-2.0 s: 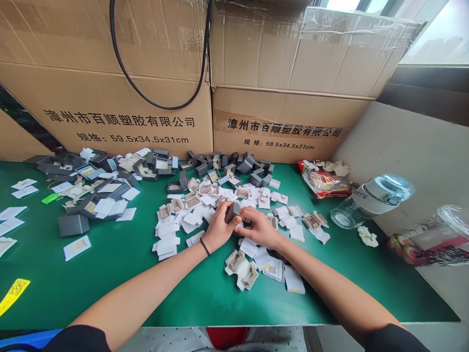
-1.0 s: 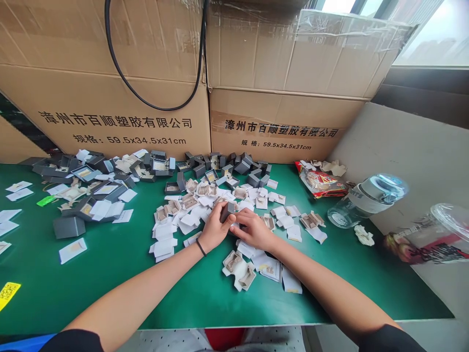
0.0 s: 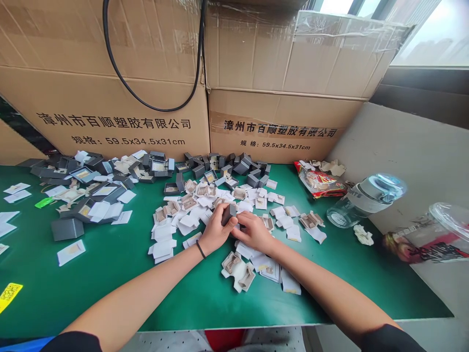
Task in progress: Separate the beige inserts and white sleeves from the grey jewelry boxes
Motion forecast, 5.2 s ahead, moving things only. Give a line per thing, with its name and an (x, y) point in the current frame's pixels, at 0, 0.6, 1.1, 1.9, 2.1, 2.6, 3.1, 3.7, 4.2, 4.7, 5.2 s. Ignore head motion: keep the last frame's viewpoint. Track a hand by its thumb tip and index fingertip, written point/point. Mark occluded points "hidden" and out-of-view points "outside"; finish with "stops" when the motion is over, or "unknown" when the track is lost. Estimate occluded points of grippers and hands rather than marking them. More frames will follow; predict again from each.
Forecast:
left hand: (236, 217)/(233, 209) (237, 218)/(233, 209) (232, 211)/(228, 207) (228, 207)/(229, 208) (228, 208)/(229, 208) (232, 218)/(230, 205) (237, 222)/(232, 205) (238, 221)/(235, 207) (234, 215)/(230, 205) (230, 210)/(226, 203) (228, 225)/(235, 203)
right hand: (232, 228)/(238, 233) (233, 228)/(241, 232) (229, 236)/(231, 228) (232, 233)/(226, 223) (232, 233)/(226, 226) (232, 232)/(231, 219) (233, 227)/(233, 222) (231, 231)/(240, 231) (230, 230)/(228, 230) (228, 234)/(220, 224) (234, 220)/(234, 227)

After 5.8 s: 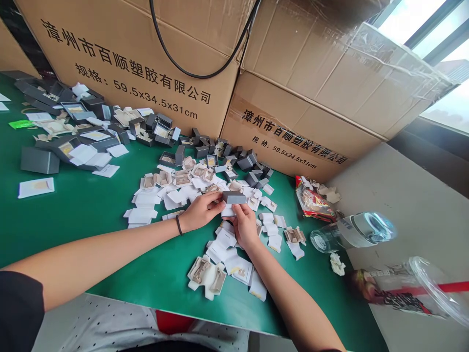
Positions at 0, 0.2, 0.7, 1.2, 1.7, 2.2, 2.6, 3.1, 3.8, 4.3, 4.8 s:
small grey jewelry box: (234, 198) (234, 198) (234, 199) (234, 198) (235, 201) (233, 200) (229, 199) (235, 201) (238, 206) (235, 202) (230, 184)
left hand: (228, 204)/(230, 203) (228, 205)/(230, 202) (226, 205)/(226, 199) (229, 208)/(223, 202) (229, 210)/(223, 203) (228, 208)/(220, 202) (226, 206)/(217, 202) (228, 211)/(234, 193) (225, 215)/(241, 204) (225, 214)/(240, 202) (225, 195)/(232, 177)
right hand: (234, 204)/(230, 202) (234, 203)/(230, 203) (233, 206)/(233, 203) (230, 207)/(230, 201) (228, 207)/(225, 205) (225, 207)/(222, 207) (221, 214)/(214, 215) (233, 209)/(231, 211) (232, 211)/(232, 201) (229, 212)/(230, 204) (243, 209)/(245, 193)

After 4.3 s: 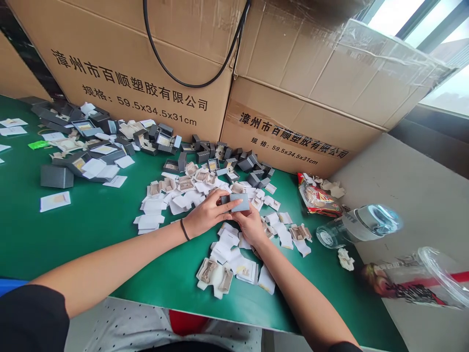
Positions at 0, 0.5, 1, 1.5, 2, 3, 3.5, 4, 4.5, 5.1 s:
small grey jewelry box: (238, 202) (232, 185) (231, 167) (234, 159) hidden hidden hidden hidden hidden hidden
small grey jewelry box: hidden hidden hidden hidden hidden hidden (195, 180) (221, 199) (226, 196) (229, 198)
left hand: (229, 214)/(242, 202) (228, 197)/(233, 178) (233, 176)/(230, 161) (239, 163)/(239, 156) (207, 158)/(207, 151) (178, 151)/(181, 150) (196, 160)/(196, 155) (216, 177)/(221, 176) (224, 194)/(230, 188) (221, 191)/(232, 199)
right hand: (232, 213)/(234, 205) (246, 209)/(247, 194) (242, 208)/(240, 196) (239, 208)/(236, 196) (239, 208)/(235, 197) (238, 209)/(235, 197) (246, 208)/(239, 196) (227, 217)/(228, 209) (258, 200)/(251, 197) (268, 188)/(260, 189)

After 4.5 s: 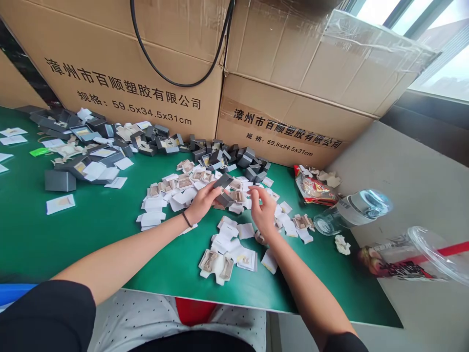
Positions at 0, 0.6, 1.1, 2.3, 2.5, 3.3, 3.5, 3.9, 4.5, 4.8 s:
small grey jewelry box: (223, 191) (226, 192) (224, 198) (230, 193) (229, 191) (237, 204) stops
left hand: (221, 189)/(226, 183) (218, 186)/(229, 193) (219, 192)/(235, 199) (222, 187)/(232, 190) (222, 188)/(232, 188) (234, 205)/(241, 199) (235, 206)/(242, 200) (234, 211)/(241, 203) stops
right hand: (254, 192)/(247, 190) (263, 180)/(256, 182) (254, 148)/(246, 152) (242, 212)/(242, 214) (251, 203)/(250, 205) (240, 211)/(238, 215) (238, 212)/(237, 216) (238, 214)/(236, 218) (237, 217)/(235, 221) (238, 218)/(233, 219)

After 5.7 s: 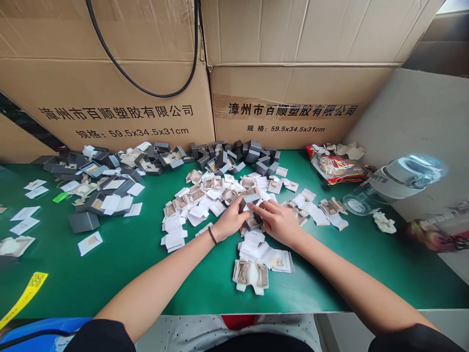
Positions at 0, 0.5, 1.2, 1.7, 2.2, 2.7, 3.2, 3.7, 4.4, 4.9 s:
left hand: (250, 212)/(253, 197) (252, 209)/(256, 200) (251, 211)/(255, 200) (251, 210)/(254, 202) (251, 209)/(255, 200) (255, 216)/(259, 202) (256, 216)/(260, 203) (255, 215)/(260, 203) (255, 215)/(260, 205) (253, 211)/(256, 202)
right hand: (266, 215)/(250, 207) (265, 214)/(251, 206) (267, 216)/(249, 205) (268, 219)/(248, 204) (264, 216)/(250, 206) (259, 210)/(260, 214) (259, 209)/(265, 216) (259, 210)/(264, 217) (261, 210)/(265, 217) (257, 212)/(255, 208)

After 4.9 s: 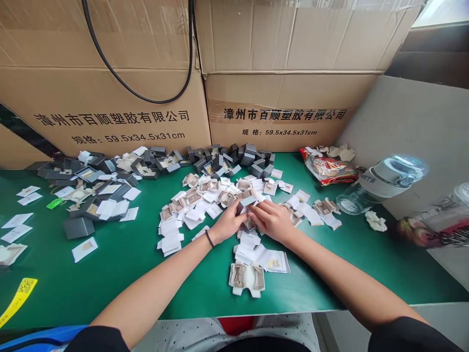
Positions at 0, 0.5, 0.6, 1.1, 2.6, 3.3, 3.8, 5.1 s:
small grey jewelry box: (245, 205) (245, 206) (245, 205) (233, 201) (227, 199) (229, 200) stops
unfolded double beige insert: (247, 279) (247, 279) (247, 279) (247, 279) (246, 278) (245, 261) hidden hidden
left hand: (249, 213)/(251, 204) (249, 213)/(252, 204) (249, 213)/(252, 205) (236, 202)/(240, 196) (229, 199)/(234, 192) (231, 200)/(235, 193) (231, 200)/(236, 194) (239, 202)/(240, 194)
right hand: (253, 214)/(251, 210) (253, 213)/(249, 208) (253, 213)/(249, 208) (243, 251)/(235, 239) (240, 269)/(227, 251) (239, 262)/(231, 255) (276, 192)/(278, 183) (271, 197)/(262, 189)

